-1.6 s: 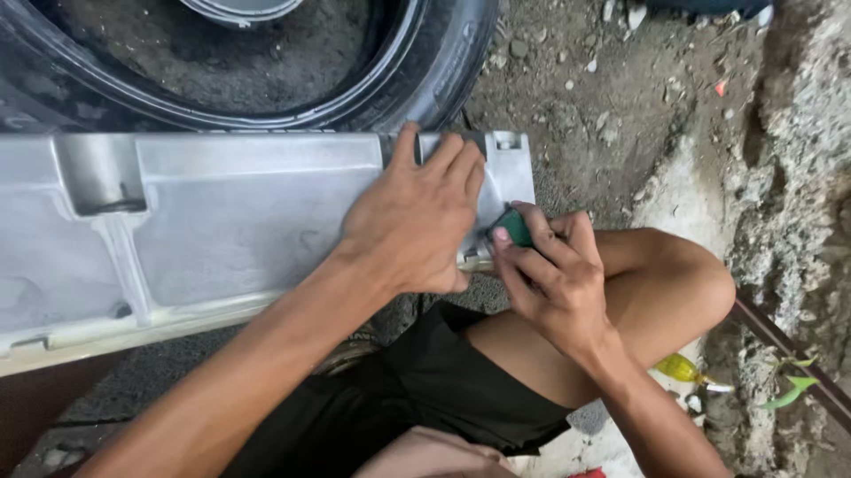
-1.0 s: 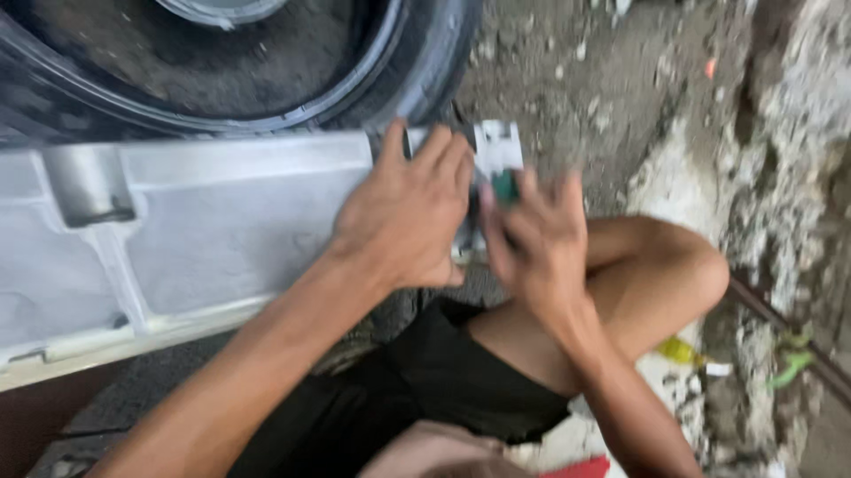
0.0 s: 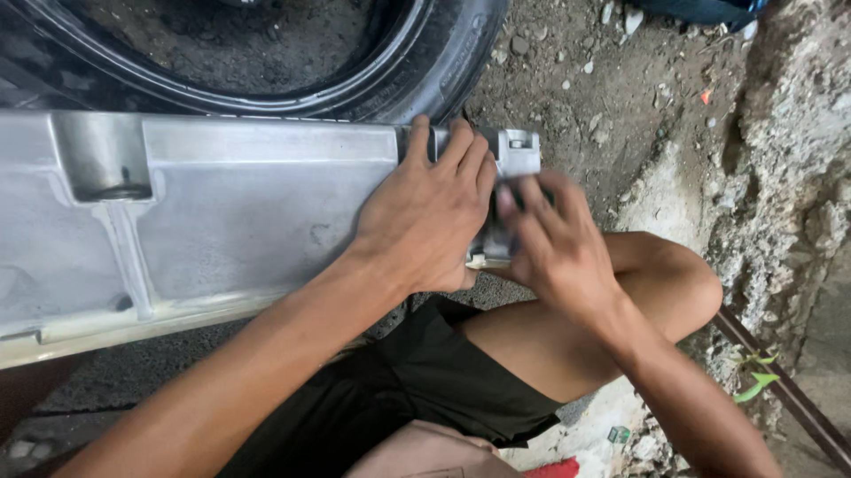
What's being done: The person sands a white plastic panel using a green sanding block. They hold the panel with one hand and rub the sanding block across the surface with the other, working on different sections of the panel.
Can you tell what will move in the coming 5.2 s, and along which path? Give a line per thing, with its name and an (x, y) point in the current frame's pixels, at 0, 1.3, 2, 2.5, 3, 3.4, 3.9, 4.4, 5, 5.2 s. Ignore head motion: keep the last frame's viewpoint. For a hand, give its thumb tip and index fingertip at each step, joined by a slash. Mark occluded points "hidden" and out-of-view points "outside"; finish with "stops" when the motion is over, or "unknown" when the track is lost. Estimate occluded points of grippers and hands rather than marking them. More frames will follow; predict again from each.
green sanding block: (513, 199) (510, 193) (512, 187) (511, 191) (519, 213) (525, 189) (513, 226) (494, 227) (488, 223) (519, 220)
long white plastic panel: (233, 219) (228, 211) (227, 217) (226, 217) (227, 217) (218, 215) (220, 217) (221, 213) stops
right hand: (512, 251)/(504, 197) (517, 220)/(501, 190) (500, 211)/(500, 199) (501, 207)/(504, 209) (503, 223)/(508, 225) (511, 220)/(519, 220) (495, 232)/(513, 246) (508, 267)/(503, 252) (502, 252)/(493, 240) (499, 246)/(505, 250)

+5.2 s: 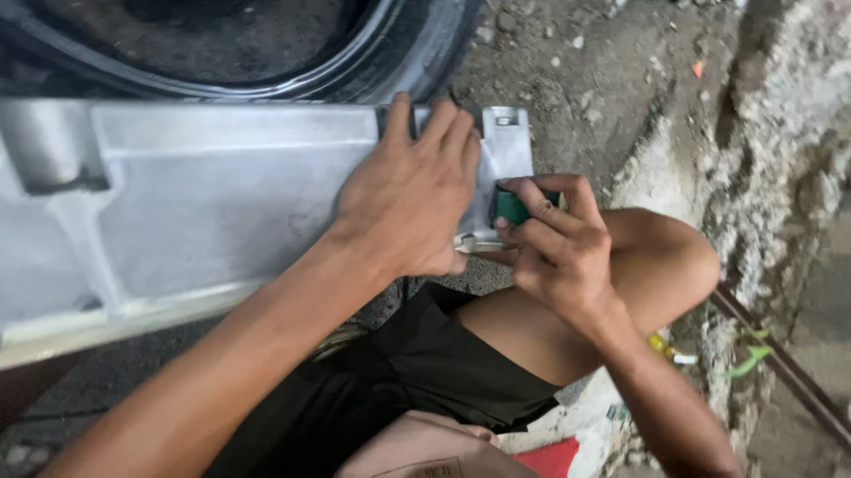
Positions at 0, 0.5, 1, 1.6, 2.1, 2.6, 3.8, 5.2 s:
green sanding block: (519, 204) (553, 180) (540, 180) (535, 180) (568, 137) (576, 134) (556, 115) (553, 146)
black sandpaper piece: hidden hidden (535, 179) (523, 151) (518, 159) (499, 130) (536, 146) (533, 187)
left hand: (454, 266)/(449, 136) (455, 256)/(454, 120) (518, 203)/(520, 107) (508, 125)/(502, 116) (510, 133)/(507, 115) (521, 121)/(504, 101) (518, 118)/(517, 105) (531, 146)/(550, 118)
right hand: (499, 233)/(505, 237) (560, 198)/(570, 191) (570, 137)/(542, 132) (542, 161)/(534, 121) (554, 160)/(563, 102) (592, 135)/(586, 88) (565, 132)/(572, 78) (577, 162)/(566, 144)

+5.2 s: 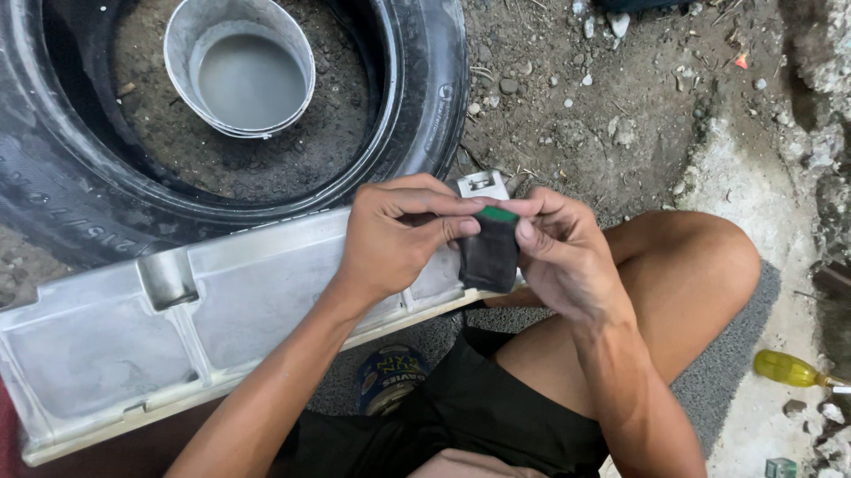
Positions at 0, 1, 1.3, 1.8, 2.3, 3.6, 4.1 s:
green sanding block: (495, 220) (499, 205) (493, 203) (489, 203) (491, 216) (509, 238) (508, 231)
black sandpaper piece: (488, 255) (503, 246) (501, 248) (484, 241) (499, 249) (495, 240) (493, 231)
left hand: (474, 225)/(481, 203) (492, 242)/(485, 212) (490, 235)/(481, 209) (480, 229)/(478, 199) (484, 245)/(480, 219) (493, 266)/(482, 232) (490, 261)/(487, 225)
right hand: (522, 227)/(511, 214) (510, 224)/(516, 206) (506, 223)/(508, 204) (486, 242)/(510, 223) (495, 248)/(511, 227) (504, 272)/(535, 262) (506, 265)/(530, 237)

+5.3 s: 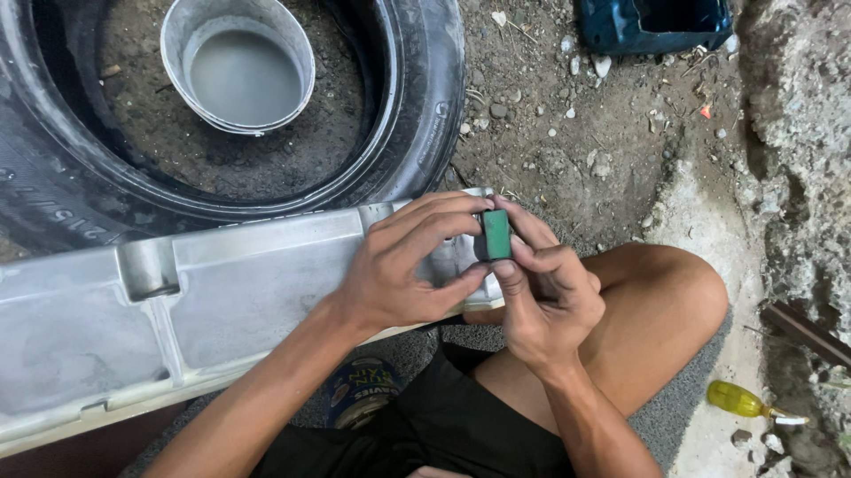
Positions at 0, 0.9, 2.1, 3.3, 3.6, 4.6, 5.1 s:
green sanding block: (496, 235) (500, 221) (501, 234) (505, 290) (478, 267) (476, 253) (485, 274)
left hand: (486, 271)/(483, 228) (477, 253)/(485, 206) (486, 274)/(484, 211) (445, 231)/(395, 186) (438, 224)/(396, 214) (429, 210)/(392, 216) (428, 212)/(392, 215)
right hand: (495, 258)/(512, 250) (501, 257)/(521, 194) (491, 270)/(496, 199) (497, 310)/(502, 266) (468, 284)/(476, 245) (461, 265)/(478, 234) (462, 262)/(479, 231)

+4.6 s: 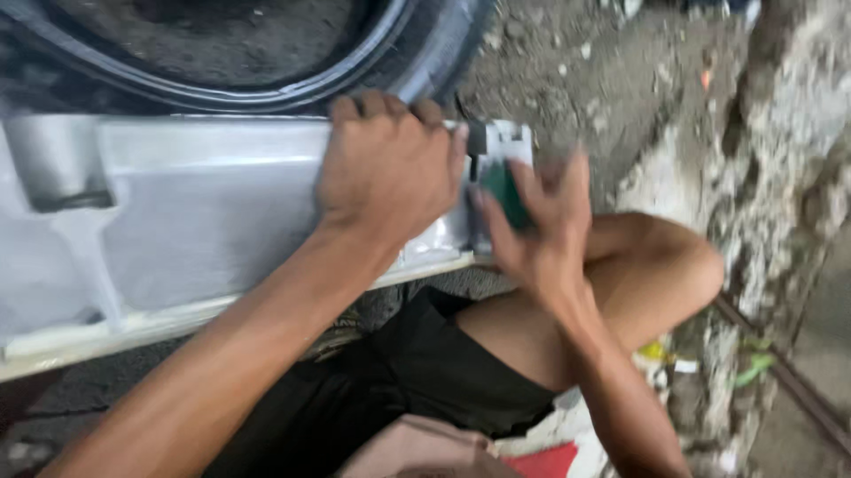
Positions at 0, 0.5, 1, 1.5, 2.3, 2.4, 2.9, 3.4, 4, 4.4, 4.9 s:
green sanding block: (504, 193) (510, 218) (506, 180) (508, 194) (524, 231) (516, 230) (510, 220) (501, 214) (509, 193) (513, 219) (519, 202)
long white plastic panel: (202, 219) (205, 226) (201, 223) (201, 219) (201, 216) (201, 216) (190, 227) (183, 223) (176, 218) (192, 224) (198, 220)
right hand: (481, 204)/(512, 169) (483, 201)/(514, 166) (490, 199)/(521, 172) (490, 206)/(511, 160) (513, 250)/(517, 204) (501, 252)/(502, 203) (502, 252)/(493, 199) (502, 244)/(495, 194) (505, 229)/(496, 179) (511, 234)/(498, 195) (514, 237)/(499, 200)

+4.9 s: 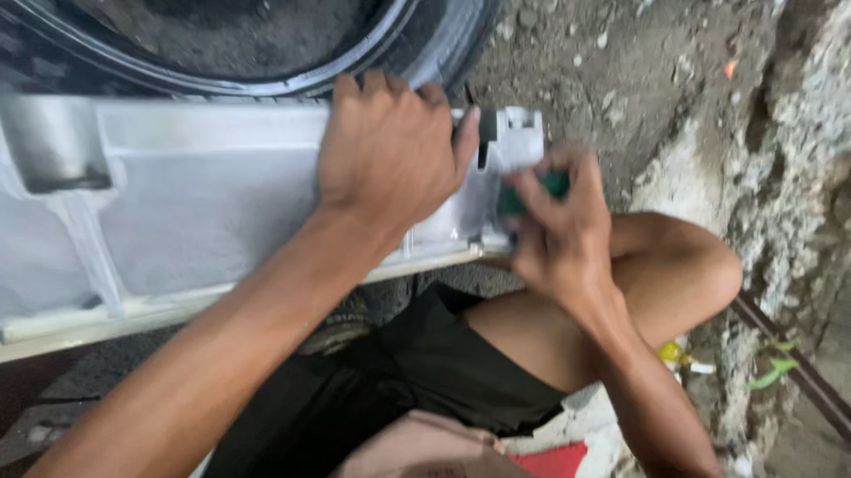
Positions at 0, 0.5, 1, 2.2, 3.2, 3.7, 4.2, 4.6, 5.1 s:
green sanding block: (531, 193) (511, 216) (521, 183) (519, 152) (533, 211) (532, 189) (520, 213) (520, 198) (548, 215)
right hand: (526, 229)/(510, 191) (511, 225)/(502, 185) (504, 222)/(495, 177) (515, 193)/(507, 153) (524, 215)/(510, 168) (530, 227)/(516, 182) (515, 241)/(498, 195) (520, 230)/(501, 187) (534, 242)/(534, 197)

